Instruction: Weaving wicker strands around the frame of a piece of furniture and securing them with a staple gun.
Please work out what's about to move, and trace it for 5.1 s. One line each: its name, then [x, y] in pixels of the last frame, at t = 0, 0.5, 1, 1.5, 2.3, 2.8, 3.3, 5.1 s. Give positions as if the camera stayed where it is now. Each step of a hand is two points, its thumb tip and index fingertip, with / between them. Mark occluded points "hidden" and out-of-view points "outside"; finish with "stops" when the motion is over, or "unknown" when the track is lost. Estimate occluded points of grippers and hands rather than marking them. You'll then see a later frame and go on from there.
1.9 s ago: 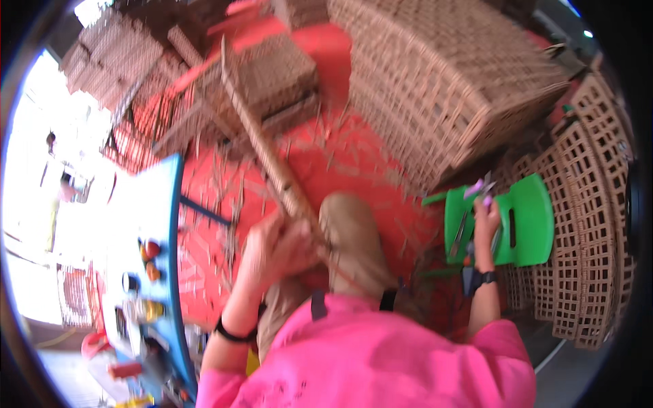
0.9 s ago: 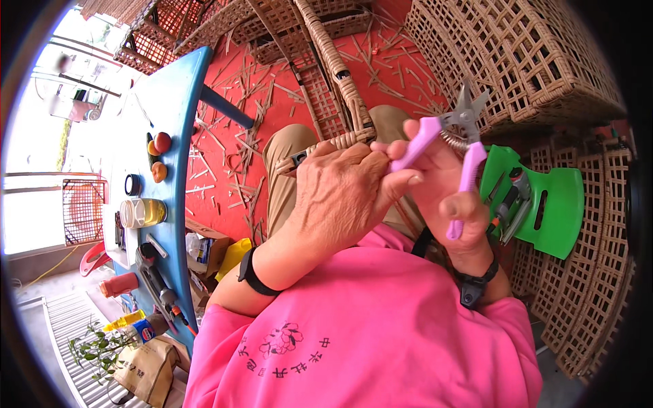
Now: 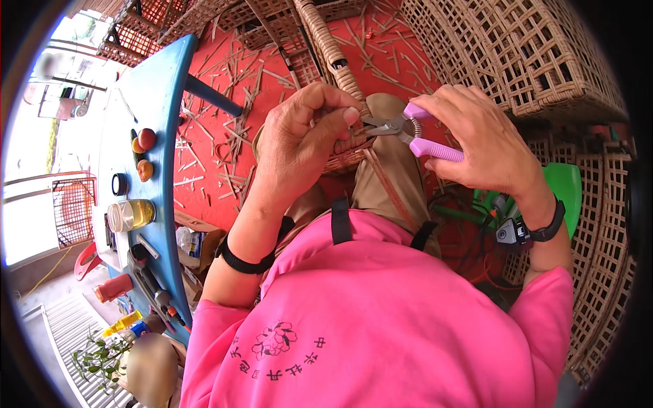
woven wicker furniture frame: [329, 66] [326, 66] [328, 79] [331, 76] [338, 64] [346, 62] [343, 61] [356, 66]
purple-handled snips: [410, 131] [405, 126] [442, 105] [496, 174] [434, 176] [400, 160] [408, 154] [482, 150]
long wicker strand ends: [391, 190] [391, 190] [391, 190] [401, 204] [317, 17] [312, 22] [307, 16] hidden
left hand: [348, 114]/[349, 111] [346, 119]/[347, 117] [313, 101]/[284, 51] [373, 187]/[394, 171] [355, 96]/[354, 87] [352, 93]/[352, 86] [351, 88]/[350, 89] [316, 127]/[315, 95]
right hand: [434, 152]/[422, 107] [430, 136]/[423, 113] [441, 137]/[430, 92] [493, 172]/[485, 164] [440, 196]/[412, 180] [402, 176]/[390, 192] [407, 172]/[405, 187] [461, 149]/[470, 139]

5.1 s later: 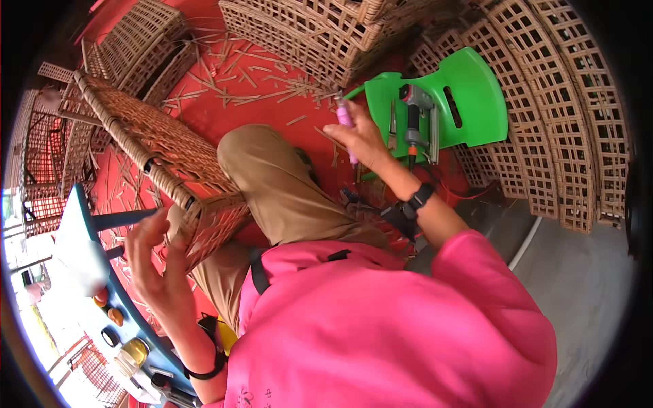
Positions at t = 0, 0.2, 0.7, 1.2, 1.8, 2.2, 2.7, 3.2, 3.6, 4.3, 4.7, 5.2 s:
woven wicker furniture frame: [163, 158] [169, 152] [159, 166] [153, 171] [153, 175] [158, 172] stops
purple-handled snips: [345, 116] [380, 111] [386, 115] [392, 118] stops
left hand: [168, 232]/[152, 208] [206, 239]/[194, 216] [220, 237]/[199, 227] [210, 225]/[201, 217] [208, 233]/[192, 229] stops
right hand: [327, 130]/[336, 110] [365, 118]/[385, 100] [386, 100]/[401, 89] [248, 193]/[242, 184] [212, 201]/[235, 213] [226, 198]/[244, 209] [228, 206]/[247, 218] [221, 209]/[239, 223] [217, 205]/[237, 223] [213, 202]/[237, 220] [213, 206]/[233, 216] [221, 207]/[235, 218]

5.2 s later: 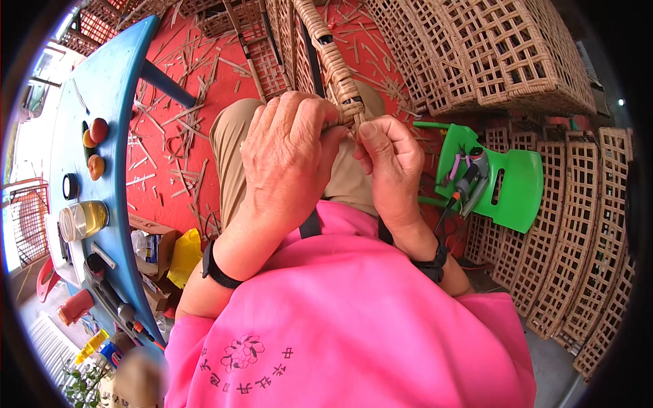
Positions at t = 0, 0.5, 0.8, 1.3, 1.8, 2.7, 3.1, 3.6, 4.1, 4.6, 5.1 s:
woven wicker furniture frame: [313, 51] [312, 49] [318, 47] [320, 46] [317, 47] [317, 46] [317, 48] [320, 43] [322, 45] [343, 42] [325, 48]
left hand: [336, 131]/[330, 117] [338, 134]/[345, 105] [342, 131]/[349, 103] [339, 127]/[340, 102] [331, 128]/[326, 100] [337, 124]/[336, 101] [330, 134]/[335, 102] [335, 130]/[322, 103] [344, 123]/[324, 105] [345, 134]/[315, 91] [333, 130]/[320, 89]
right hand: [365, 124]/[360, 143] [357, 134]/[358, 148] [357, 128]/[359, 145] [359, 118]/[358, 140] [354, 129]/[353, 139] [363, 108]/[357, 123] [352, 135]/[355, 127] [352, 128]/[352, 136] [352, 123]/[356, 133] [432, 134]/[433, 132] [446, 165]/[459, 162]

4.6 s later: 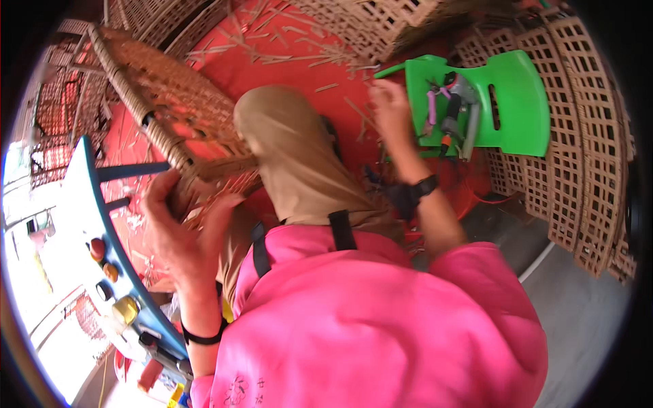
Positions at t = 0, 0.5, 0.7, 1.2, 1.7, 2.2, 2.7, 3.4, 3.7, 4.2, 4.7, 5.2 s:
woven wicker furniture frame: [168, 107] [167, 120] [166, 117] [156, 120] [160, 117] [167, 119] [157, 121] [150, 125] [150, 133] stops
long metal weaving awl: [425, 122] hidden hidden hidden hidden hidden hidden [434, 116] [436, 121] [316, 124] [299, 132] [276, 153]
left hand: [227, 186]/[178, 169] [226, 180]/[180, 164] [226, 175]/[181, 159] [232, 172]/[179, 163] [228, 168]/[181, 169] [224, 167]/[186, 165] [233, 169]/[189, 167] [225, 171]/[182, 168] [225, 173]/[182, 168] [228, 176]/[186, 171] [233, 174]/[187, 164] [234, 169]/[190, 159]
right hand: [375, 91]/[378, 87] [424, 108]/[438, 98] [421, 124]/[434, 113] [431, 119]/[435, 111] [434, 111]/[440, 109] [434, 110]/[438, 110] [430, 130]/[431, 123] [446, 125]/[445, 126] [445, 131]/[450, 124] [360, 163]/[309, 140] [349, 173]/[254, 160] [291, 226]/[238, 194]

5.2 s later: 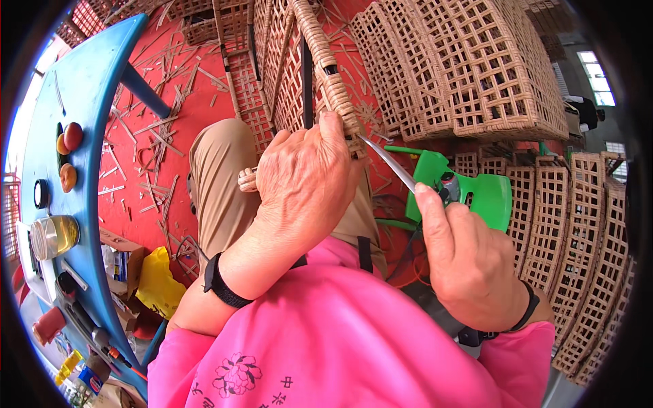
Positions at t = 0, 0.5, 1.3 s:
long metal weaving awl: [400, 172] [383, 172] [389, 173]
left hand: [360, 162]/[337, 128] [352, 164]/[336, 131] [340, 159]/[327, 128]
right hand: [439, 220]/[433, 187] [410, 228]/[404, 195] [406, 224]/[409, 183]

